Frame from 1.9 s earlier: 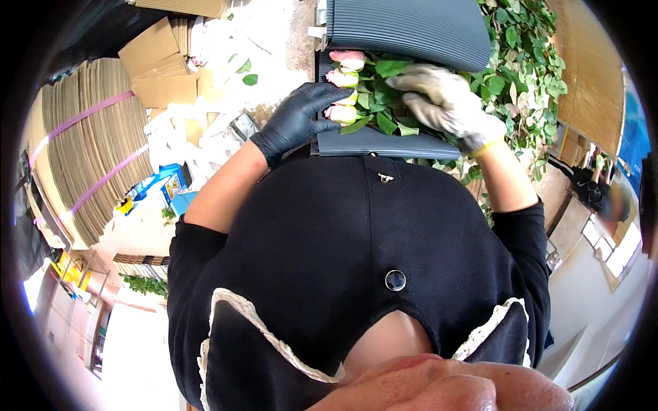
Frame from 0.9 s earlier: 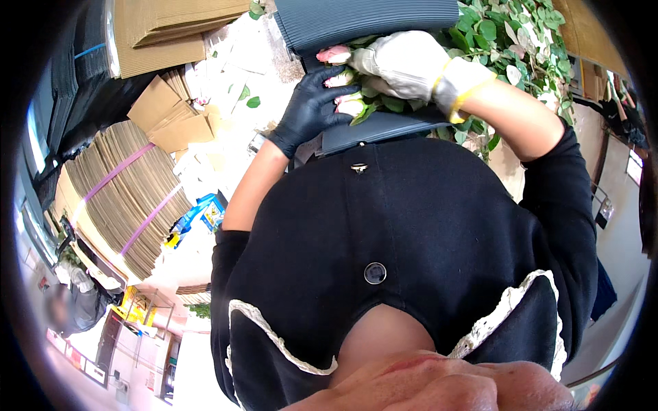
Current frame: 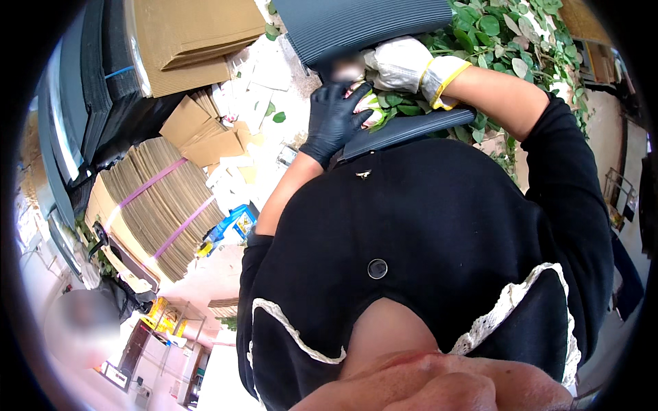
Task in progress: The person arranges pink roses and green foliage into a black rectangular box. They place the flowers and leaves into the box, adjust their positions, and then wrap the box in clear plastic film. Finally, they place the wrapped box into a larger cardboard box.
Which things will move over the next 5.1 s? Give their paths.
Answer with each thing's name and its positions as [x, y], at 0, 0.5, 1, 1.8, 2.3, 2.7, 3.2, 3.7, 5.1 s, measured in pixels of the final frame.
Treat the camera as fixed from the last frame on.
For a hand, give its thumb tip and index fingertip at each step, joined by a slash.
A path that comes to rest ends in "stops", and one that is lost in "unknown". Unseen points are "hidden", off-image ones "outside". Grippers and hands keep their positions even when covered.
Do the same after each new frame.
black corrugated wrapping sheet: [375, 62] [375, 62] [375, 62] [375, 62] [375, 62] [375, 62] [375, 62] [375, 62] [376, 89]
bunch of pink roses with leaves: [372, 98] [385, 98] [388, 96] [395, 102] [382, 101] [382, 106] [382, 104] [377, 101] hidden
pink rose with leafy stem: hidden hidden hidden [407, 61] [383, 64] [374, 54] [369, 63] [359, 64] hidden
left hand: [369, 115]/[366, 89] [364, 97]/[362, 84] [359, 104]/[353, 77] [366, 92]/[365, 66] [364, 79]/[358, 72] [357, 87]/[355, 76] [362, 95]/[367, 70] [254, 160]/[225, 143] [348, 146]/[353, 121]
right hand: [372, 74]/[359, 65] [383, 80]/[361, 66] outside [501, 52]/[487, 35] [392, 74]/[381, 60] [389, 56]/[380, 44] [382, 60]/[368, 57] [473, 16]/outside [417, 133]/[396, 110]

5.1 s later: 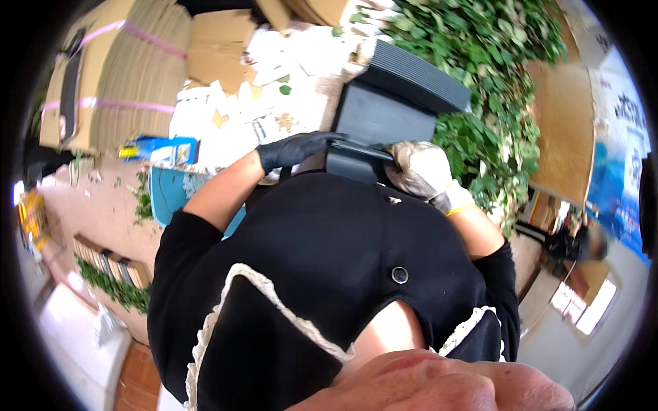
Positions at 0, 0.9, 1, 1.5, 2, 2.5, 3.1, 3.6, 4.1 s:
black corrugated wrapping sheet: [386, 121] [413, 80] [389, 118] [402, 113] stops
small brown cardboard rectangle: hidden [354, 111] [418, 152] [376, 119] [379, 110] stops
pink rose with leafy stem: hidden hidden hidden hidden hidden [437, 7] [405, 151] [365, 140] [376, 154]
left hand: [328, 149]/[342, 135] [334, 148]/[342, 145] [338, 147]/[348, 142] [312, 147]/[335, 139] [348, 145]/[383, 115] [323, 131]/[363, 124] [351, 134]/[373, 104] [293, 124]/[303, 126] [345, 147]/[364, 138]
right hand: [392, 170]/[388, 144] [387, 119]/[373, 99] [436, 156]/[425, 145] [379, 129]/[394, 137] [369, 147]/[375, 146] [478, 33]/[475, 26] [456, 182]/[451, 166] [374, 147]/[365, 137] [437, 27]/[438, 12]

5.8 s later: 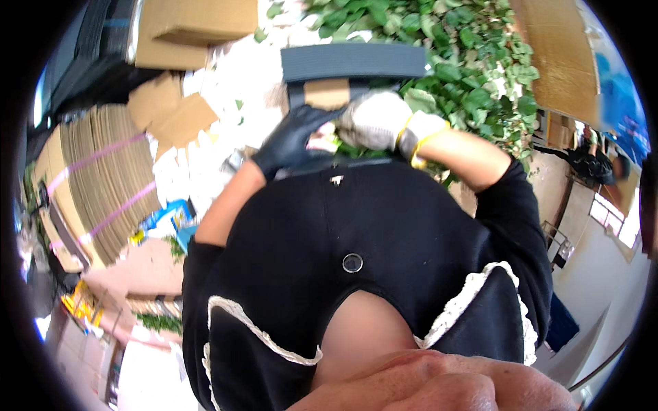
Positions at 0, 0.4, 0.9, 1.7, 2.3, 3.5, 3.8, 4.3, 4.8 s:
leafy roses in white bud sleeves: hidden outside outside outside [319, 8] [326, 22] [326, 22] [333, 28] [378, 24]
left hand: [330, 154]/[340, 114] [312, 156]/[321, 133] [311, 156]/[321, 121] [257, 123]/[268, 109] outside outside outside [298, 41]/[301, 21] outside
right hand: [348, 134]/[347, 126] outside outside outside outside unknown

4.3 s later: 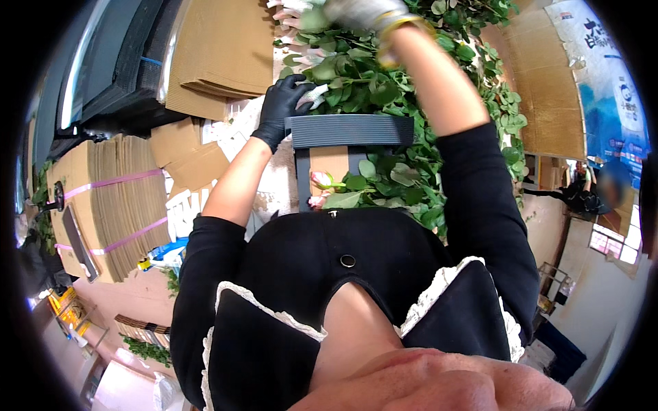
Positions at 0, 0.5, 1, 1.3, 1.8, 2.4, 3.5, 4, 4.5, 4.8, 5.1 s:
leafy roses in white bud sleeves: [337, 92] [373, 96] [373, 96] [373, 96] hidden hidden hidden hidden hidden hidden hidden
bunch of three pink roses: hidden [392, 27] [600, 103] [623, 137] [548, 104] [600, 134] [293, 166] [277, 174] [582, 213] [375, 170] [348, 167]
left hand: [306, 104]/[310, 86] [324, 24]/[325, 1] [318, 109]/[327, 82] [330, 91]/[334, 69] [344, 43]/[367, 21] [318, 94]/[331, 80] [223, 240]/[197, 200] [254, 236]/[247, 222] [325, 194]/[338, 155] [328, 200]/[332, 168] [327, 204]/[330, 182]

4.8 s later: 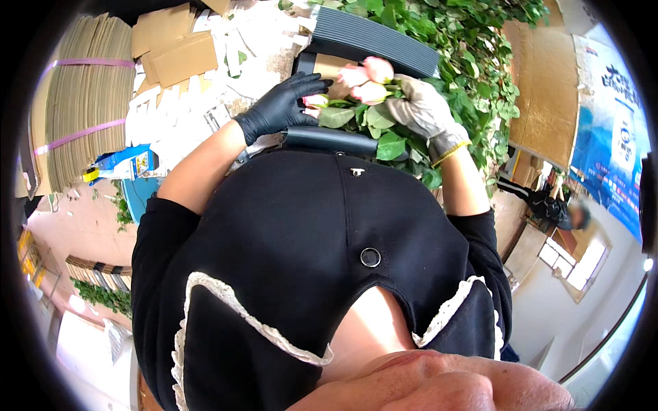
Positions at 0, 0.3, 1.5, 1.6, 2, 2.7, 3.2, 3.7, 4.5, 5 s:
black corrugated wrapping sheet: [365, 82] [365, 82] [365, 82] [365, 82] [365, 82] [365, 82] [365, 82] [350, 118] [351, 90] [356, 85]
bunch of three pink roses: [391, 87] [353, 83] [348, 85] [351, 84] [347, 77] [343, 78] [338, 81] [338, 81] hidden hidden
left hand: [315, 119]/[327, 85] [312, 123]/[323, 99] [314, 108]/[330, 89] [314, 105]/[329, 89] [314, 93]/[329, 74] [313, 92]/[330, 76] [270, 97]/[281, 76] [317, 111]/[332, 82] [288, 73]/[296, 62] [312, 72]/[311, 67]
right hand: [382, 98]/[380, 81] [351, 97]/[351, 79] [348, 90]/[340, 67] [365, 96]/[356, 71] [365, 75]/[361, 64] [360, 87]/[349, 63] [348, 118]/[342, 91] [404, 134]/[403, 124] [334, 101]/[321, 73] [196, 66]/[188, 56]

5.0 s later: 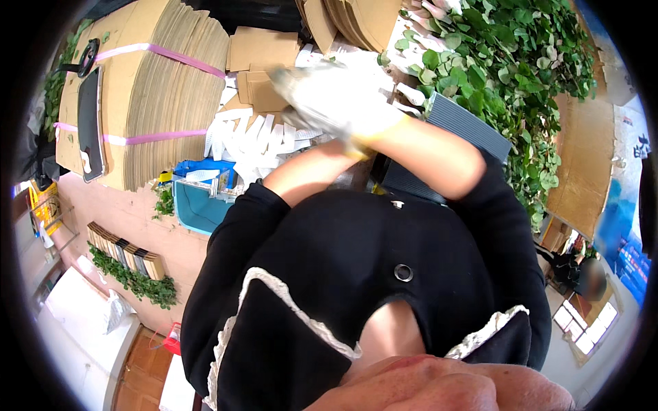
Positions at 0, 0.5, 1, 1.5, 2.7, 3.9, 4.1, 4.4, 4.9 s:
black corrugated wrapping sheet: [437, 154] [438, 139] [434, 139] [445, 158] stops
small brown cardboard rectangle: [269, 91] [291, 53] [440, 206] [415, 164] [429, 161] stops
leafy roses in white bud sleeves: hidden hidden hidden hidden [479, 64] [477, 35] [482, 23] [511, 80] [429, 38]
left hand: [402, 133]/[400, 127] [394, 113]/[394, 108] [393, 106]/[393, 103] [378, 123]/[363, 118] [380, 186]/[389, 180] [394, 132]/[399, 126] [418, 9]/[433, 19] [499, 46]/[502, 37] [405, 39]/[405, 27]
right hand: [306, 102]/[298, 89] [323, 102]/[322, 83] [466, 199]/[459, 173] [435, 163]/[441, 177] [505, 103]/[502, 89] [513, 73]/[513, 65] [531, 64]/[531, 45] [517, 88]/[538, 54] unknown

